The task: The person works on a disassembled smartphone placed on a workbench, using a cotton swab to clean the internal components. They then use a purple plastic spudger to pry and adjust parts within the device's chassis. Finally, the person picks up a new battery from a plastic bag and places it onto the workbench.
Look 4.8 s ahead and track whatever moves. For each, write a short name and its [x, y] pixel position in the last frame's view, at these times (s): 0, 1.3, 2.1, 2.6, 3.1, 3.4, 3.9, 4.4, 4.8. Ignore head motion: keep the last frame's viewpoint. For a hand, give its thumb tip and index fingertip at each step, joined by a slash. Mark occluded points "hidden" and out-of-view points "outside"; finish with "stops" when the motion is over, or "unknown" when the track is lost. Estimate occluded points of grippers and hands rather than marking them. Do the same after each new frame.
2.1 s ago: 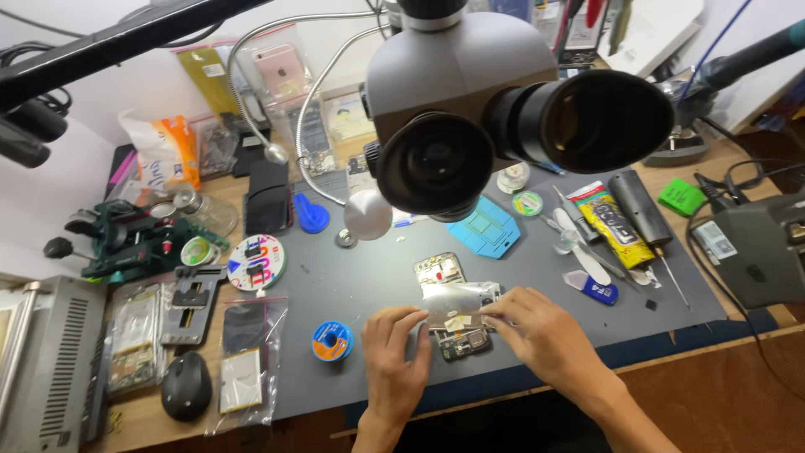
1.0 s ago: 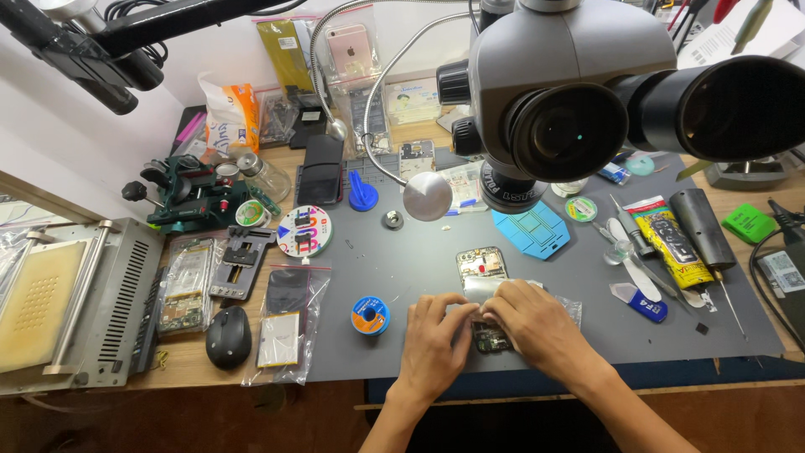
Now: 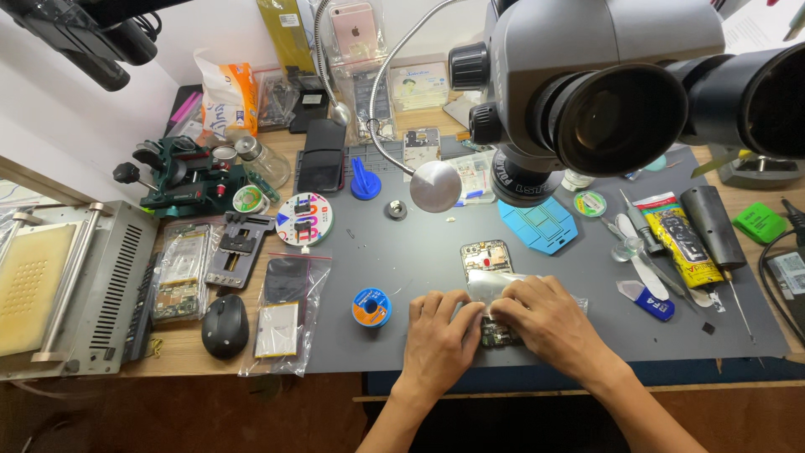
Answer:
piece of beige tape: hidden [508, 312] [507, 312] [510, 314] [547, 300] [584, 294] [598, 317] [612, 311] [572, 278]
left hand: [479, 314]/[480, 308] [491, 309]/[498, 300] [493, 308]/[496, 301] [493, 308]/[496, 301] [491, 309]/[497, 291] [474, 299]/[485, 285] [494, 316]/[492, 309] [487, 313]/[490, 306] [489, 312]/[497, 297]
right hand: [497, 313]/[500, 314] [503, 334]/[519, 319] [510, 322]/[515, 319] [516, 323]/[520, 320] [553, 313]/[556, 308] [593, 308]/[595, 298] [612, 330]/[605, 316] [623, 330]/[624, 316] [593, 296]/[577, 276]

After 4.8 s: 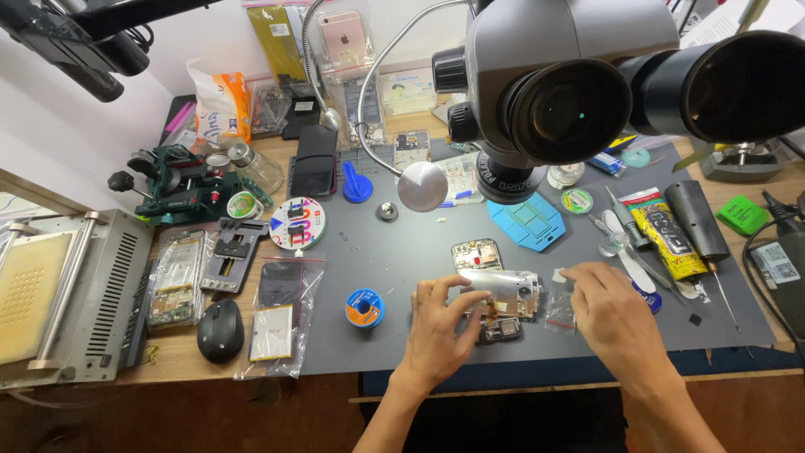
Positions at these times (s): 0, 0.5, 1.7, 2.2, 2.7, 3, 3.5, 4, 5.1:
silver metal shield plate: [501, 292] [498, 283] [528, 265] [494, 282] [495, 284] [500, 287] [495, 287] [484, 294] [465, 284]
piece of beige tape: [501, 306] hidden [528, 280] [503, 288] [514, 293] [520, 296] [513, 298] [508, 301] [492, 283]
left hand: [479, 310]/[487, 294] [477, 312]/[487, 301] [465, 307]/[460, 278] [460, 293]/[464, 290] [480, 298]/[450, 272] [498, 315]/[471, 274] [492, 325]/[466, 279] [471, 327]/[453, 292] [451, 323]/[429, 291]
right hand: [581, 291]/[564, 272] [500, 313]/[507, 307] [560, 312]/[565, 253] [536, 304]/[522, 272] [523, 299]/[523, 293] [529, 303]/[526, 298] [523, 306]/[520, 294] [540, 285]/[532, 288] [515, 291]/[508, 288]

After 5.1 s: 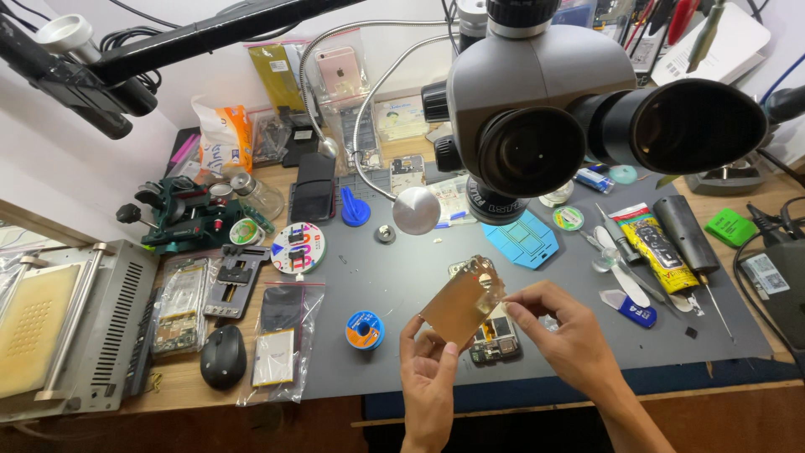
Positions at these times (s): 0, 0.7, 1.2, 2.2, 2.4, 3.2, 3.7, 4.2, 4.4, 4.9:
silver metal shield plate: [463, 303] [464, 307] [467, 309] [403, 293] stops
blue-lined tool drawer: [560, 394] [560, 394] [560, 394] [560, 394] [560, 394] [560, 394] [560, 394] [560, 394] [560, 394] [580, 386]
piece of beige tape: [488, 302] [477, 322] [485, 315] [474, 265] [442, 244] [458, 352] [490, 382] [488, 400] [486, 390] hidden
left hand: [450, 343]/[428, 311] [455, 352]/[430, 318] [460, 356]/[434, 324] [389, 324]/[370, 304] [388, 329]/[370, 308] [453, 358]/[456, 354] [481, 386]/[481, 383] [483, 405]/[486, 396] [479, 402]/[482, 399] [478, 401]/[478, 405]
right hand: [512, 310]/[505, 307] [487, 331]/[486, 318] [492, 328]/[499, 305] [477, 274]/[472, 260] [443, 248]/[439, 238] [465, 359]/[465, 356] [494, 387]/[502, 369] [495, 399]/[495, 403] [491, 397]/[490, 395] [537, 411]/[544, 395]

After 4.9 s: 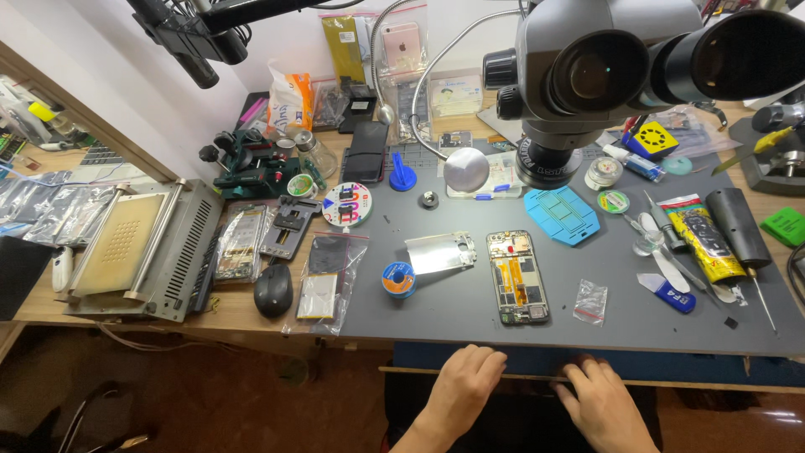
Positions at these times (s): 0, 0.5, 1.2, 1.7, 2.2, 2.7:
blue and orange solder spool: [399, 279] [399, 279] [388, 282] [381, 284] [369, 284] [369, 284]
blue-lined tool drawer: [604, 366] [618, 375] [626, 388] stops
left hand: [500, 360]/[501, 363] [506, 362]/[504, 354] [432, 274]/[427, 251] [404, 274]/[393, 253] [480, 289]/[484, 274] [469, 284]/[471, 275]
right hand: [556, 389]/[565, 374] [552, 400]/[561, 395] [551, 407]/[547, 377] [566, 382]/[559, 351] [577, 315]/[578, 315] [591, 291]/[581, 289]

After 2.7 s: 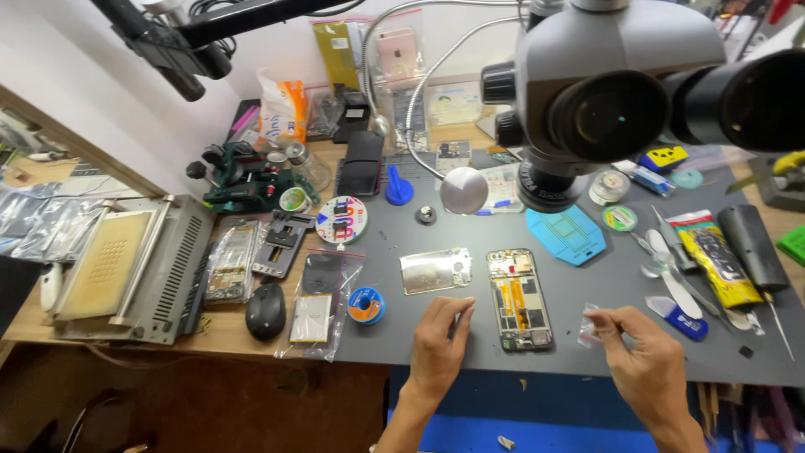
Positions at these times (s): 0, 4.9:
left hand: [470, 311]/[473, 302] [431, 129]/[446, 128]
right hand: [599, 320]/[589, 317] [471, 302]/[468, 298]

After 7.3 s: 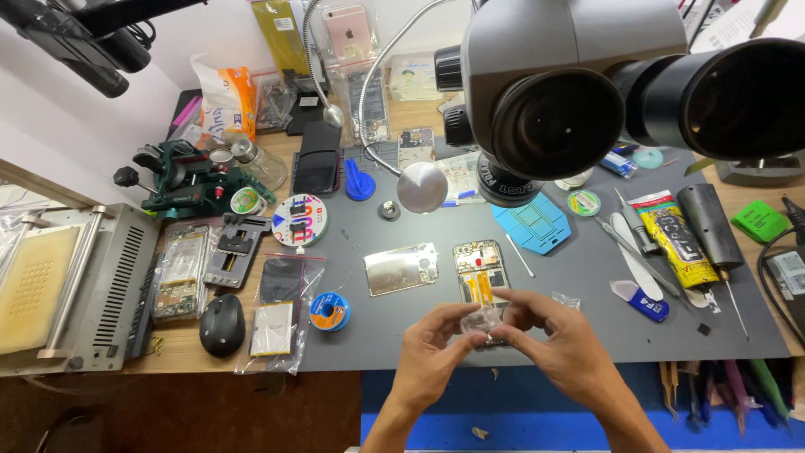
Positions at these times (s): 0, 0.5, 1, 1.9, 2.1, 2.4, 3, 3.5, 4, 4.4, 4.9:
small clear dropper bottle: [482, 322] [402, 325] [398, 329] [402, 329] [403, 329] [400, 315] [393, 312] stops
white cotton swab: hidden [453, 318] [450, 322] [448, 321] [450, 321] [510, 305] [526, 305] [517, 310] [505, 308] [500, 306] [498, 304]
left hand: [485, 337]/[480, 307] [403, 335]/[401, 312] [398, 337]/[402, 316] [399, 335]/[403, 317] [400, 336]/[404, 318] [409, 328]/[393, 303] [404, 326]/[376, 295] [484, 313]/[485, 303] [481, 306]/[481, 300] stops
right hand: [497, 330]/[492, 293] [468, 334]/[463, 326] [462, 334]/[458, 326] [461, 331]/[457, 321] [462, 332]/[459, 320] [512, 316]/[505, 301] [534, 321]/[528, 302] [536, 320]/[526, 306] [528, 318]/[513, 305] [521, 314]/[512, 301] [520, 310]/[509, 299]

